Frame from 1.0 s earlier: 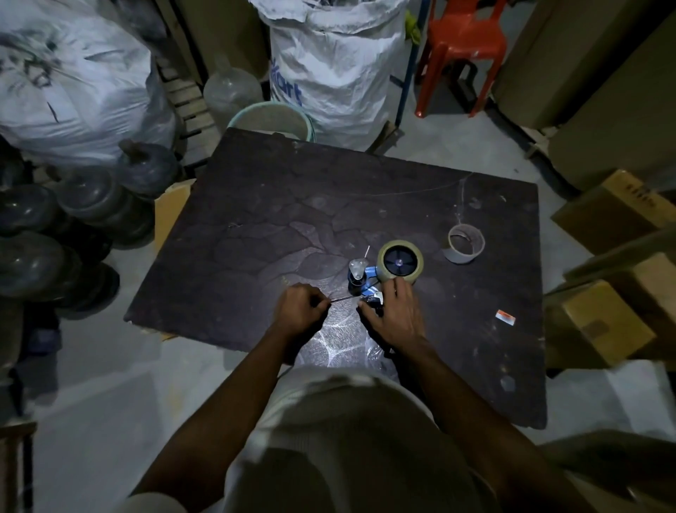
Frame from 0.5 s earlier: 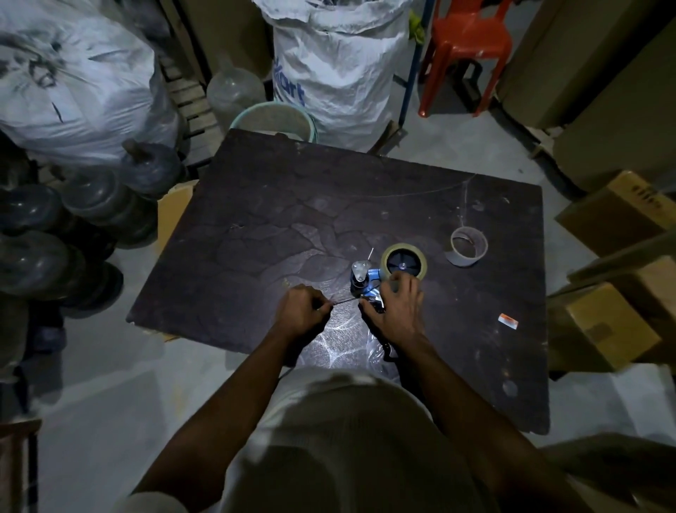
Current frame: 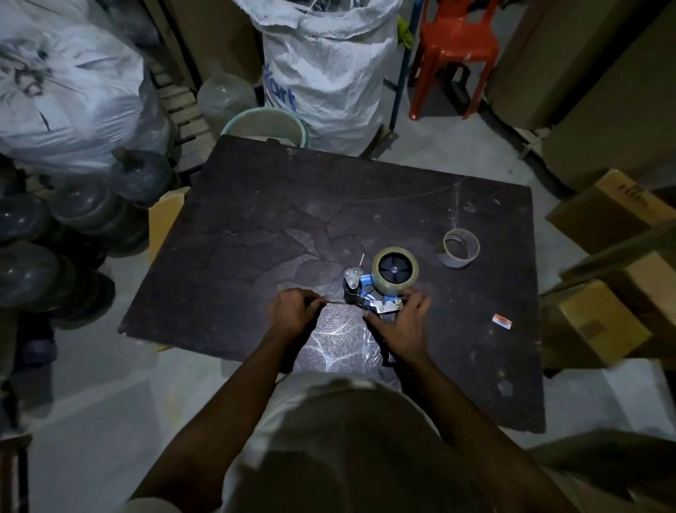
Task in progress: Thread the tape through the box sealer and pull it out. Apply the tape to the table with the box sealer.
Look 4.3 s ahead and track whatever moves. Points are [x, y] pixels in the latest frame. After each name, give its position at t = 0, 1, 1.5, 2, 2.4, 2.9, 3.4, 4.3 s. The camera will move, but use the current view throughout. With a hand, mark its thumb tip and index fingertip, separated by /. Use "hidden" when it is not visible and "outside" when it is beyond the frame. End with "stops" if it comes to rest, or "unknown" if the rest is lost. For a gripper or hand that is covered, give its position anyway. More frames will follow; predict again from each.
blue box sealer with clear tape roll: [380, 290] [387, 296] [391, 308] [403, 313] [426, 339] [445, 437] [434, 506] [371, 432]
left hand: [324, 295]/[319, 303] [338, 300]/[349, 309] [336, 307]/[335, 305] [346, 306]/[348, 313] [366, 307]/[373, 312] [376, 365]/[380, 377] [357, 396]/[361, 412] [367, 329]/[356, 323]
right hand: [366, 315]/[400, 299] [377, 324]/[398, 320] [381, 329]/[377, 339] [396, 324]/[394, 350] [422, 362]/[414, 385] [429, 467]/[418, 488] outside [348, 469]/[365, 466]

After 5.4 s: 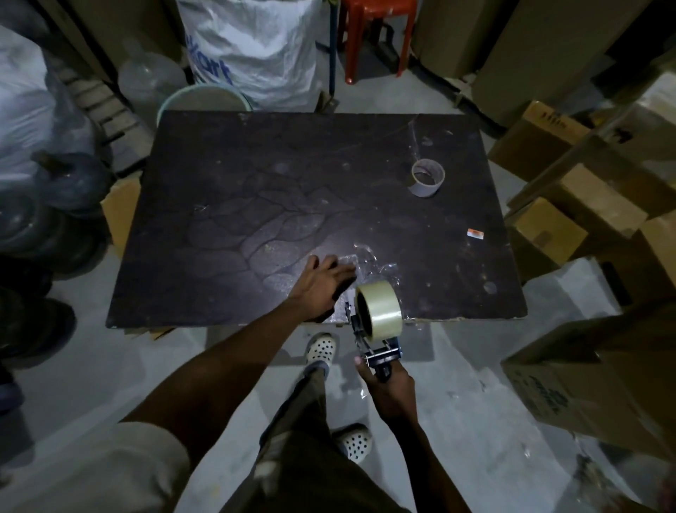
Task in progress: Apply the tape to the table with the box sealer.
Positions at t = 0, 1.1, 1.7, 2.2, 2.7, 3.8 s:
blue box sealer with clear tape roll: [376, 328] [377, 331] [400, 362] [397, 379] [419, 420] [401, 260]
left hand: [336, 290]/[352, 271] [311, 330]/[342, 284] [314, 341]/[351, 299] [318, 334]/[353, 299] [338, 331]/[352, 299] [324, 277]/[333, 262]
right hand: [357, 361]/[367, 364] [373, 358]/[371, 383] [393, 391]/[386, 420] [393, 407]/[388, 436] [417, 445]/[409, 483] [401, 287]/[435, 295]

